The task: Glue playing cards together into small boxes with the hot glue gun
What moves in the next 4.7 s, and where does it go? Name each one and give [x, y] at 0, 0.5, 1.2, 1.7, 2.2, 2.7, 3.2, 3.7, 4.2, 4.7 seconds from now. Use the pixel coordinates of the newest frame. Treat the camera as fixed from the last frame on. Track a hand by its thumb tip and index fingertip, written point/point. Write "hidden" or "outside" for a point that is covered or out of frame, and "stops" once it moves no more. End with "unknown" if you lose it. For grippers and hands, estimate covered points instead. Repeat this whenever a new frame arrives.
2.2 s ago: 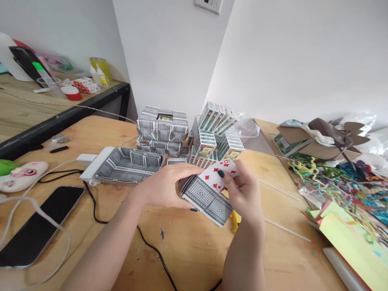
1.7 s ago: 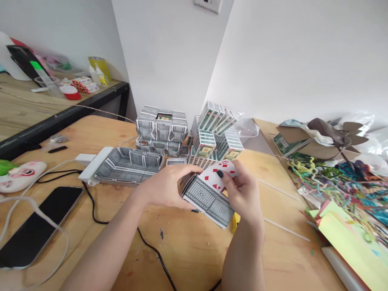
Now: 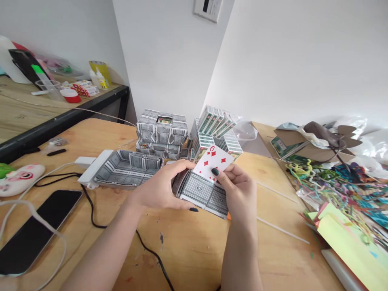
gray patterned playing-card box: [203, 194] [201, 193] [202, 187] [204, 184] [199, 182] [194, 184] [192, 185] [192, 185] [192, 186] [197, 183]
six of diamonds playing card: [213, 164] [212, 164] [215, 163] [210, 154] [205, 151] [199, 157] [195, 157] [192, 163] [189, 172] [190, 177]
left hand: [196, 209]/[201, 173] [194, 206]/[201, 174] [199, 202]/[201, 166] [199, 199]/[198, 162] [194, 193]/[194, 156] [191, 185]/[190, 156] [190, 184]/[190, 161] [189, 184]/[188, 164] [189, 186]/[190, 167] [186, 190]/[190, 171]
right hand: [215, 171]/[217, 174] [215, 168]/[217, 173] [220, 168]/[221, 167] [206, 204]/[217, 162] [200, 193]/[210, 160] [198, 186]/[207, 163] [197, 186]/[203, 164] [197, 186]/[200, 166] [198, 187]/[203, 171] [202, 189]/[202, 161]

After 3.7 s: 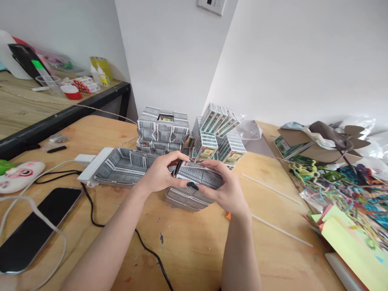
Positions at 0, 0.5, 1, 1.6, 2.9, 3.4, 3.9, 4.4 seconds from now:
gray patterned playing-card box: [194, 186] [194, 187] [199, 184] [201, 203] [203, 201] [196, 201] [195, 192] [196, 184]
six of diamonds playing card: [194, 163] [191, 172] [192, 178] [194, 203] [192, 191] [183, 194] [185, 184] [192, 169]
left hand: [190, 185]/[190, 163] [191, 186]/[191, 167] [188, 191]/[192, 172] [188, 201]/[200, 193] [188, 197]/[195, 200] [190, 178]/[191, 178] [190, 166]/[191, 161] [188, 168]/[179, 172]
right hand: [199, 187]/[203, 166] [200, 189]/[206, 171] [205, 191]/[205, 162] [205, 188]/[199, 196] [203, 187]/[197, 181] [194, 187]/[189, 187] [195, 178]/[194, 176] [204, 169]/[200, 166]

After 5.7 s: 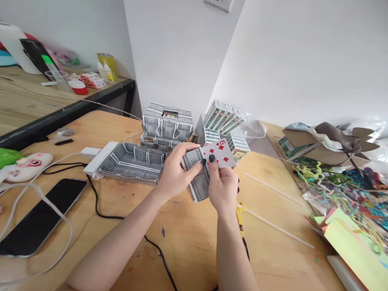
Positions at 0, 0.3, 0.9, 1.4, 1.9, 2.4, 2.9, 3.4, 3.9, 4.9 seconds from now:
six of diamonds playing card: [218, 154] [219, 155] [212, 161] [212, 172] [219, 157] [218, 156] [201, 161] [197, 162] [192, 162] [213, 166]
left hand: [200, 162]/[201, 147] [199, 160]/[200, 147] [198, 160]/[199, 149] [200, 160]/[201, 151] [198, 160]/[200, 150] [198, 159]/[200, 149] [187, 153]/[193, 149] [185, 158]/[198, 159] [182, 158]/[188, 165] [188, 151]/[189, 147]
right hand: [212, 159]/[209, 175] [213, 159]/[209, 176] [208, 164]/[204, 162] [206, 170]/[203, 162] [209, 162]/[203, 163] [209, 161]/[206, 157] [206, 170]/[204, 157] [206, 173]/[205, 153] [198, 174]/[199, 157] [221, 161]/[218, 164]

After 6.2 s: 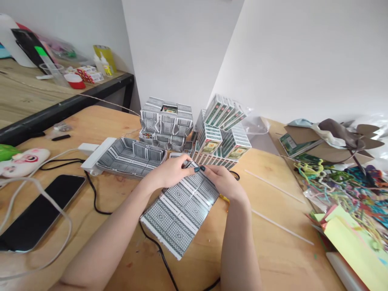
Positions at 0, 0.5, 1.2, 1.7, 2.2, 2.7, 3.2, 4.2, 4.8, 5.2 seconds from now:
gray patterned playing-card box: [180, 209] [179, 212] [170, 232] [172, 242] [173, 243] [174, 243] [179, 243] stops
left hand: [197, 170]/[193, 166] [196, 174]/[194, 169] [182, 186]/[184, 179] [179, 192]/[177, 186] [180, 192]/[183, 191] [181, 195]/[186, 191] [184, 202]/[189, 196] [183, 207]/[189, 196] [182, 212]/[189, 201] [182, 212]/[188, 201]
right hand: [202, 169]/[194, 172] [200, 174]/[192, 168] [189, 184]/[181, 182] [188, 190]/[182, 192] [189, 187]/[181, 189] [188, 190]/[181, 189] [189, 192]/[179, 191] [189, 190]/[179, 192] [191, 193]/[180, 193] [188, 193]/[181, 192]

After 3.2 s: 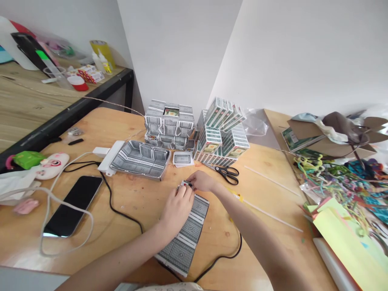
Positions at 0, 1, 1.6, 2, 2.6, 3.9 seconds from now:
left hand: [188, 198]/[192, 192] [187, 203]/[192, 192] [186, 207]/[192, 197] [186, 207]/[191, 197] [191, 201]/[193, 192] [185, 194]/[186, 179]

